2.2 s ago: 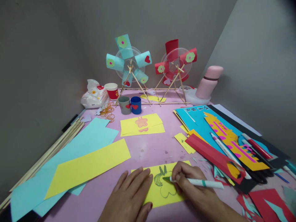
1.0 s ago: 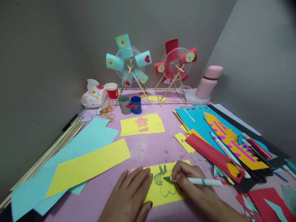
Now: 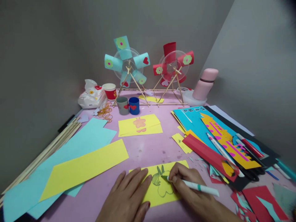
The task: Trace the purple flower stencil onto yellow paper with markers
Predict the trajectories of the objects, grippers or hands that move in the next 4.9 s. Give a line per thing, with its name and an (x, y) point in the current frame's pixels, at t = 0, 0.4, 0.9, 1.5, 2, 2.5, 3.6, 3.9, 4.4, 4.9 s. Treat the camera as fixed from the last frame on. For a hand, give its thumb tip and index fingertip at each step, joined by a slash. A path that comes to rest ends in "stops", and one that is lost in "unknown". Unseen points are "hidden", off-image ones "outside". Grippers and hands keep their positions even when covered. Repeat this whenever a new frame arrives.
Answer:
white marker with green band and tip: (190, 184) (189, 184) (189, 185) (190, 184) (190, 185) (190, 185) (194, 183) (195, 184) (197, 187) (194, 192)
left hand: (146, 201)/(154, 179) (145, 202)/(154, 180) (145, 201)/(154, 178) (145, 201)/(153, 180) (144, 201)/(153, 180) (146, 200)/(155, 179) (145, 202)/(155, 180) (146, 200)/(153, 178) (151, 193)/(156, 181) (147, 191)/(157, 176)
right hand: (173, 177)/(172, 185) (172, 176)/(172, 186) (173, 182)/(171, 189) (175, 180)/(174, 189) (172, 180)/(172, 189) (173, 181)/(174, 190) (175, 178)/(175, 183) (174, 177)/(174, 175) (177, 179)/(178, 180) (177, 182)/(175, 184)

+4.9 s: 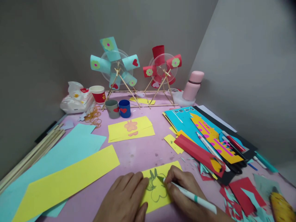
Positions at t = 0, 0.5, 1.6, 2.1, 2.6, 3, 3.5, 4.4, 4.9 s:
white marker with green band and tip: (187, 194) (186, 193) (185, 193) (188, 190) (192, 190) (194, 190) (198, 191) (200, 188) (200, 187)
right hand: (170, 185)/(169, 188) (171, 187)/(167, 187) (170, 187)/(168, 188) (172, 184)/(171, 186) (175, 183)/(175, 185) (178, 184)/(177, 185) (180, 186)/(180, 188) (182, 185)/(180, 188) (182, 182)/(181, 186)

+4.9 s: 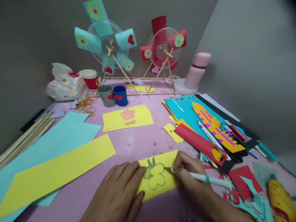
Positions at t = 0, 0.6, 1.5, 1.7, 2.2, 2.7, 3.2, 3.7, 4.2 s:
white marker with green band and tip: (198, 176) (196, 178) (191, 180) (190, 181) (186, 183) (186, 183) (190, 180) (192, 179) (195, 179)
right hand: (180, 172)/(178, 175) (178, 175)/(178, 179) (174, 174)/(171, 176) (171, 173)/(170, 176) (169, 174)/(166, 177) (170, 175)/(166, 178) (173, 174)/(170, 175) (176, 173)/(173, 175) (177, 174)/(176, 176)

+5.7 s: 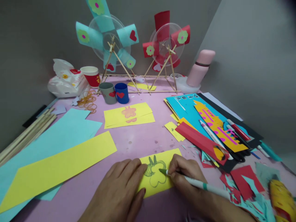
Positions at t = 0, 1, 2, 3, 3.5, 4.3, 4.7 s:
white marker with green band and tip: (195, 183) (188, 181) (194, 179) (195, 182) (195, 178) stops
right hand: (176, 175)/(175, 179) (171, 175)/(168, 177) (178, 173)/(175, 175) (175, 175)/(174, 180) (177, 171)/(177, 175) stops

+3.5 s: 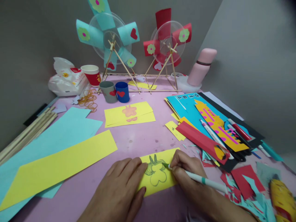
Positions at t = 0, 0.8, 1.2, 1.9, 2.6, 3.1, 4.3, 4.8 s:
white marker with green band and tip: (195, 177) (199, 177) (197, 177) (189, 184) (192, 181) (196, 180) (188, 185) (186, 185)
right hand: (177, 170)/(177, 174) (179, 169)/(178, 173) (178, 171)/(177, 174) (171, 175)/(168, 179) (174, 172)/(173, 176) (177, 172)/(177, 176) (169, 176)/(167, 180) (167, 176)/(165, 180)

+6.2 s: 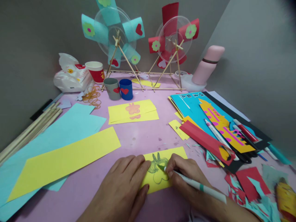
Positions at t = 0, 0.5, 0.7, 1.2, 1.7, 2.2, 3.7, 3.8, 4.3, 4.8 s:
white marker with green band and tip: (192, 183) (193, 183) (193, 182) (197, 181) (195, 181) (199, 179) (199, 181) (199, 182) (195, 183) (193, 184)
right hand: (173, 173)/(170, 177) (174, 176)/(171, 181) (175, 176)/(173, 181) (177, 172)/(176, 177) (177, 172)/(176, 177) (179, 170)/(179, 176) (179, 173)/(178, 178) (179, 174)/(177, 180) (176, 173)/(174, 179) (174, 176)/(173, 182)

